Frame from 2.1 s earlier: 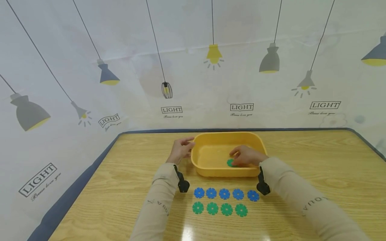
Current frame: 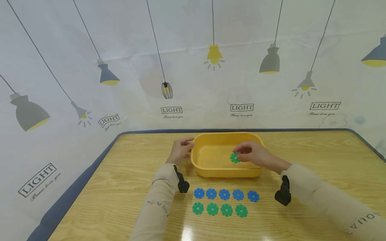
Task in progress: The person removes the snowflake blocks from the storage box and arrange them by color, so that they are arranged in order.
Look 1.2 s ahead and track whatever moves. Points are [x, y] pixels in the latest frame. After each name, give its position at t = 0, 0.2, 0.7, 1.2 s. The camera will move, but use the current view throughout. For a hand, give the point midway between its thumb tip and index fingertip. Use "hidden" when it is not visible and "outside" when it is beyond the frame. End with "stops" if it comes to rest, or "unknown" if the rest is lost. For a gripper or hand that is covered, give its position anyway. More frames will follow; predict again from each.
green snowflake block: [235, 158] [240, 161] [252, 193] [256, 206]
right hand: [234, 153] [239, 157] [249, 185] [251, 198]

